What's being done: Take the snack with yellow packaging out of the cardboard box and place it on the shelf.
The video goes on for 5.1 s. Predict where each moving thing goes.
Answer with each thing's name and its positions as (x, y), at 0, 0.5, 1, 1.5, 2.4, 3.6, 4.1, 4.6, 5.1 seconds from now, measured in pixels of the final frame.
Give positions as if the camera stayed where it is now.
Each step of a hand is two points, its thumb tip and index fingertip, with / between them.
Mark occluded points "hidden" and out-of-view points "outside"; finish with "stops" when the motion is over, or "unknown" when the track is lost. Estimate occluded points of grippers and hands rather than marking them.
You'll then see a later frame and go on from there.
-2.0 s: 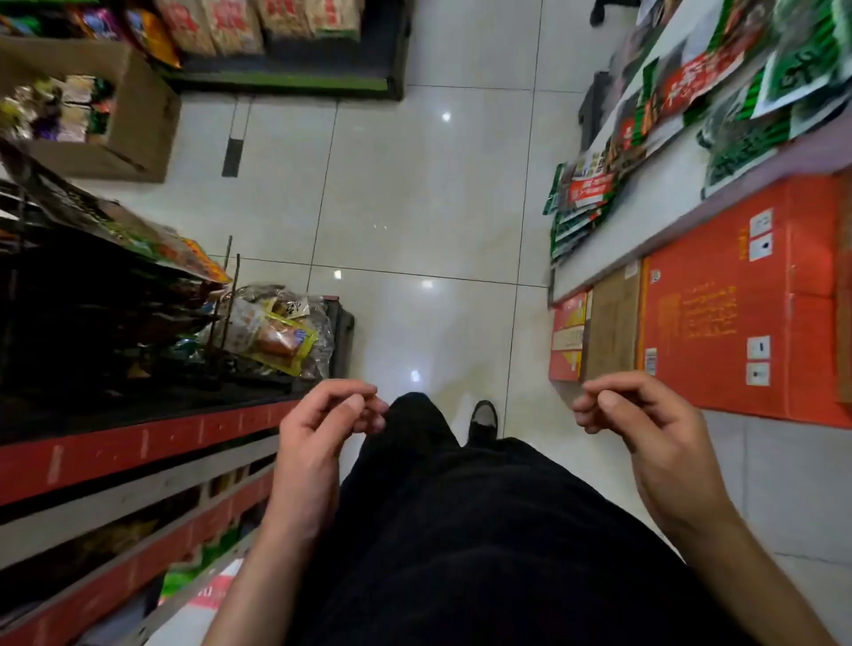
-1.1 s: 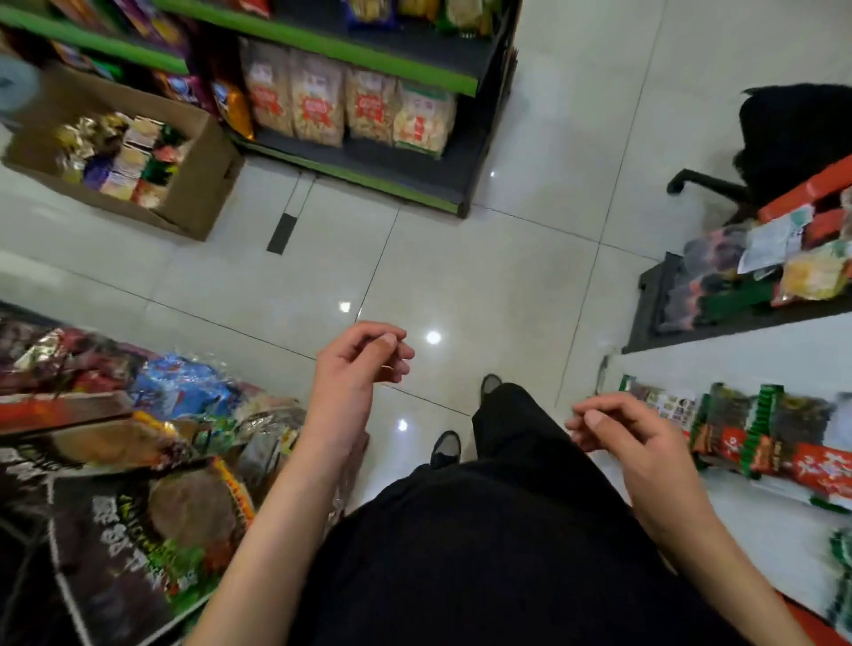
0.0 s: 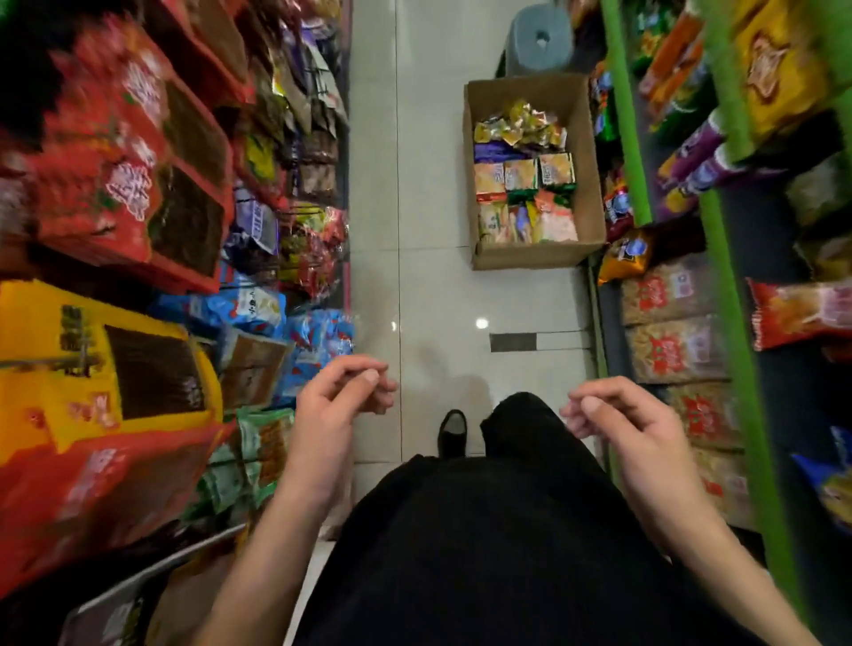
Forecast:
left hand: (374, 375)/(385, 371) (370, 77)/(383, 69) outside outside outside (547, 63)/(548, 56) (535, 136)/(518, 132) (524, 129)/(520, 128) (533, 125)/(535, 123)
right hand: (580, 403)/(567, 400) (524, 40)/(512, 23) outside outside outside (514, 57)/(519, 48) (493, 108)/(497, 141) (493, 113)/(499, 131) (504, 109)/(507, 143)

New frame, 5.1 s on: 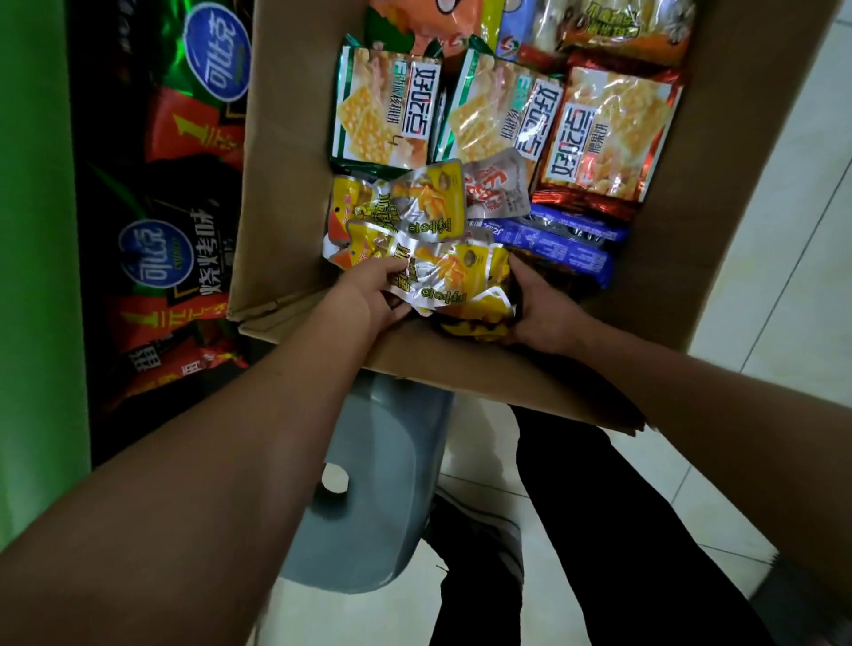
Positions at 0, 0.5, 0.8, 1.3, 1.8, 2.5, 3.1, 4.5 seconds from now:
bunch of yellow snack packets: (426, 253) (431, 247) (449, 249) hidden hidden hidden hidden hidden
left hand: (412, 273)/(410, 271) (416, 263)/(439, 255) (364, 263)/(376, 248) unknown
right hand: (485, 340)/(494, 251) (496, 336)/(491, 296) (551, 312)/(529, 261) unknown

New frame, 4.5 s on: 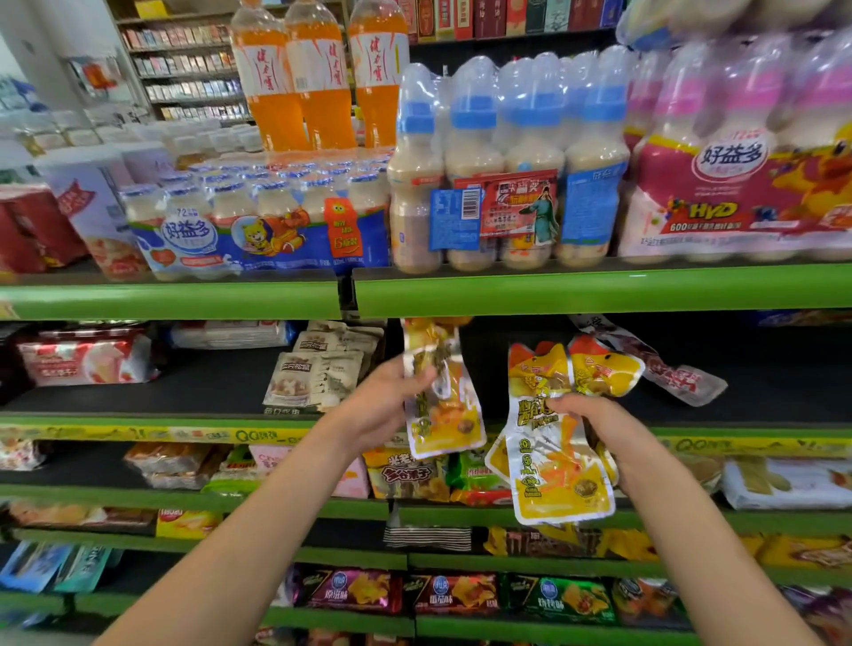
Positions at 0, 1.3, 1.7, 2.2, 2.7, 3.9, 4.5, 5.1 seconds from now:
bunch of yellow snack packets: (563, 426) (564, 437) (569, 436) (565, 437) (568, 437) (567, 438) (563, 440) (577, 455)
yellow snack packet: (441, 389) (429, 411) (437, 411) (385, 425) (393, 433) (430, 357) (396, 383) (396, 383)
left hand: (439, 373)/(450, 361) (424, 400)/(438, 383) (426, 400)/(435, 373) (388, 385)/(454, 381) (411, 392)/(465, 390) (445, 381)/(445, 370) (548, 421)/(540, 411) (514, 407)/(529, 407)
right hand: (542, 401)/(546, 400) (542, 414)/(537, 410) (541, 414)/(541, 407) (544, 417)/(535, 413) (544, 415)/(537, 410) (542, 419)/(533, 418) (539, 419)/(529, 412) (548, 408)/(539, 414)

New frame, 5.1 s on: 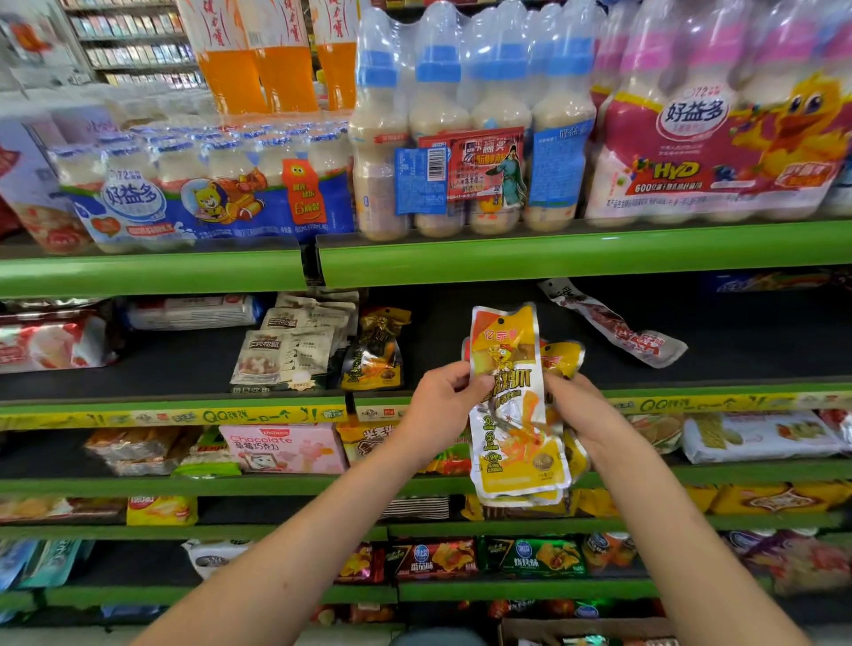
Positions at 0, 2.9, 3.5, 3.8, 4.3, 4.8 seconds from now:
bunch of yellow snack packets: (549, 420) (528, 419) (538, 415) (548, 419) (540, 419) (536, 404)
yellow snack packet: (513, 397) hidden (436, 348) (440, 359) (421, 338) (423, 350)
right hand: (521, 375)/(512, 382) (523, 371)/(532, 374) (536, 364)/(538, 367) (546, 368)/(542, 375) (539, 371)/(531, 377) (542, 353)/(531, 358)

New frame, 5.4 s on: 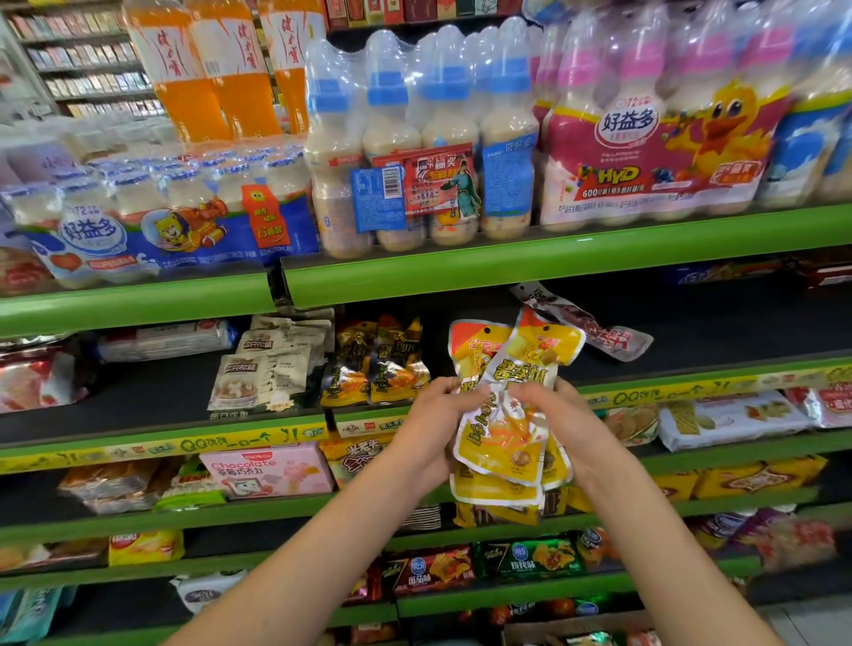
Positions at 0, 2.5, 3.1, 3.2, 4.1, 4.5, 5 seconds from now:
bunch of yellow snack packets: (513, 413) (532, 414) stops
yellow snack packet: hidden (376, 423) (411, 399) (416, 397) (458, 355) (449, 348) (446, 348)
left hand: (490, 389)/(478, 384) (592, 630)/(537, 595) unknown
right hand: (505, 389)/(508, 375) (529, 386)/(521, 388) (529, 391)/(523, 390) (528, 390)/(523, 391) (541, 389)/(530, 394) stops

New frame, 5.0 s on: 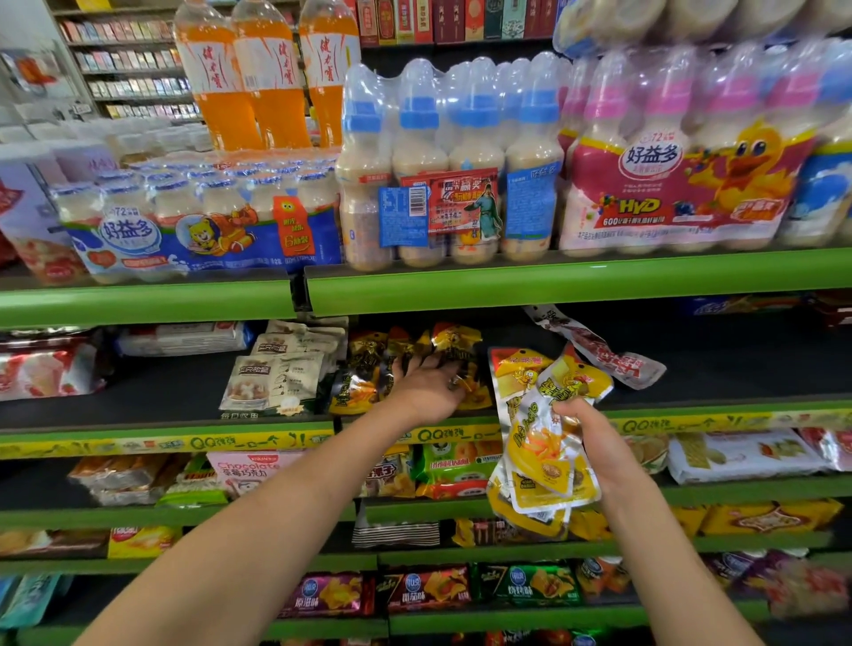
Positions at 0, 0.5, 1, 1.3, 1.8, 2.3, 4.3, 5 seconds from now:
bunch of yellow snack packets: (546, 440) (532, 435) (556, 442) (549, 441) (551, 447) (549, 449) (547, 449) (617, 453)
yellow snack packet: hidden (533, 404) (488, 403) (471, 405) (474, 406) (469, 405) (432, 418) (513, 367)
left hand: (460, 385)/(455, 364) (517, 391)/(491, 417) (468, 408)/(465, 396) (460, 426)/(463, 381) (458, 425)/(459, 377) (454, 421)/(452, 376) (440, 406)/(459, 427) (494, 336)/(485, 325)
right hand: (546, 413)/(536, 415) (517, 400)/(522, 385) (530, 425)/(543, 383) (532, 430)/(540, 390) (531, 433)/(541, 391) (530, 437)/(540, 393) (528, 442)/(536, 397) (598, 427)/(608, 400)

